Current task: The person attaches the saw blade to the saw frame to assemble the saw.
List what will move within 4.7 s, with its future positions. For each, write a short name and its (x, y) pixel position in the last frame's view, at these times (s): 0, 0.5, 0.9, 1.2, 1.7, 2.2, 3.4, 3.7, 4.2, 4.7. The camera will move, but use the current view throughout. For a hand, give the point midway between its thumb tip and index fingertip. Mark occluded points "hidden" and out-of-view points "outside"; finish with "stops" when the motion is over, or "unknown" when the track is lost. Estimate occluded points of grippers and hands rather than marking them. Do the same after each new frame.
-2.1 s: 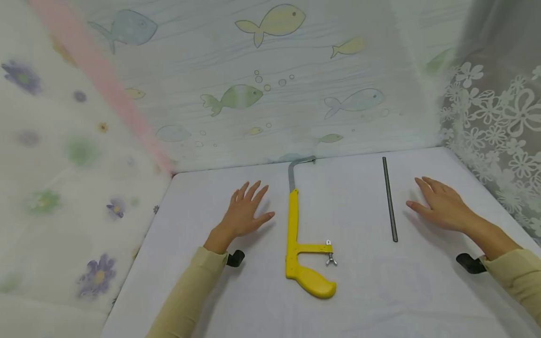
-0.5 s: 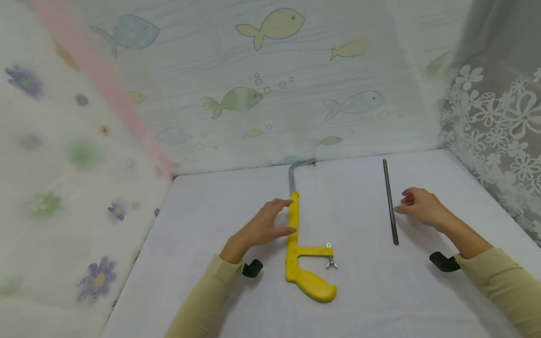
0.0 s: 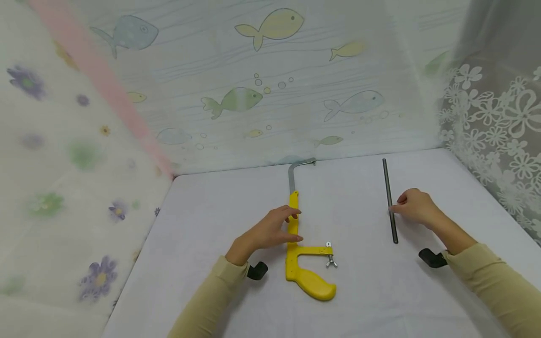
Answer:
dark metal saw blade: (390, 201) (390, 201) (390, 201) (389, 201) (388, 201) (388, 201) (376, 201) (368, 202) (358, 203) (348, 201)
left hand: (299, 227) (305, 238) (310, 243) (316, 249) (318, 253) stops
right hand: (393, 206) (392, 208) (392, 207) (393, 207) (392, 207) (389, 207) (376, 207) (368, 208) (357, 208) (349, 207)

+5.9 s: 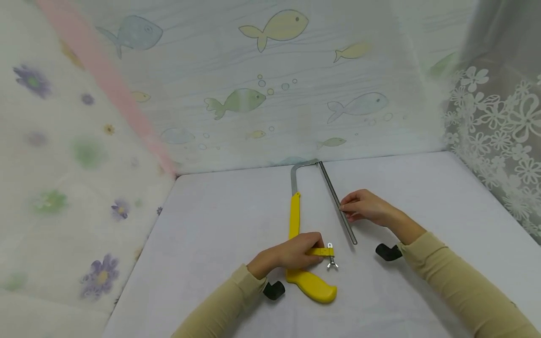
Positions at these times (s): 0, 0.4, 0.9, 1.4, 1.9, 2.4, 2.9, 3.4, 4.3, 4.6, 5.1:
dark metal saw blade: (337, 203) (335, 202) (333, 201) (332, 202) (332, 201) (331, 202) (326, 202) stops
right hand: (337, 208) (334, 207) (333, 207) (332, 207) (332, 208) (332, 209) (327, 210) (325, 212) (324, 213) (324, 214) (330, 227)

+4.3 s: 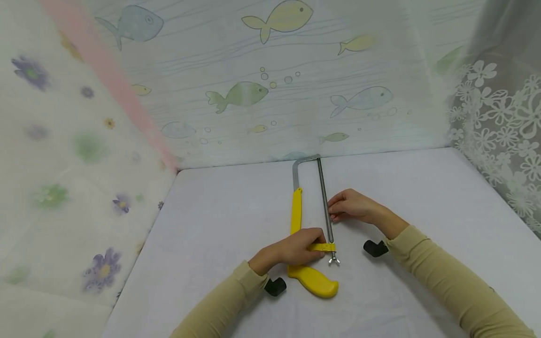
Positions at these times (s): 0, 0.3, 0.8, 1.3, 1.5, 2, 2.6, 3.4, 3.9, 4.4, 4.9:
right hand: (326, 209) (326, 210) (331, 223) (334, 248) (336, 258) (338, 270) (340, 269) (340, 267) (336, 269) (336, 267) (339, 265)

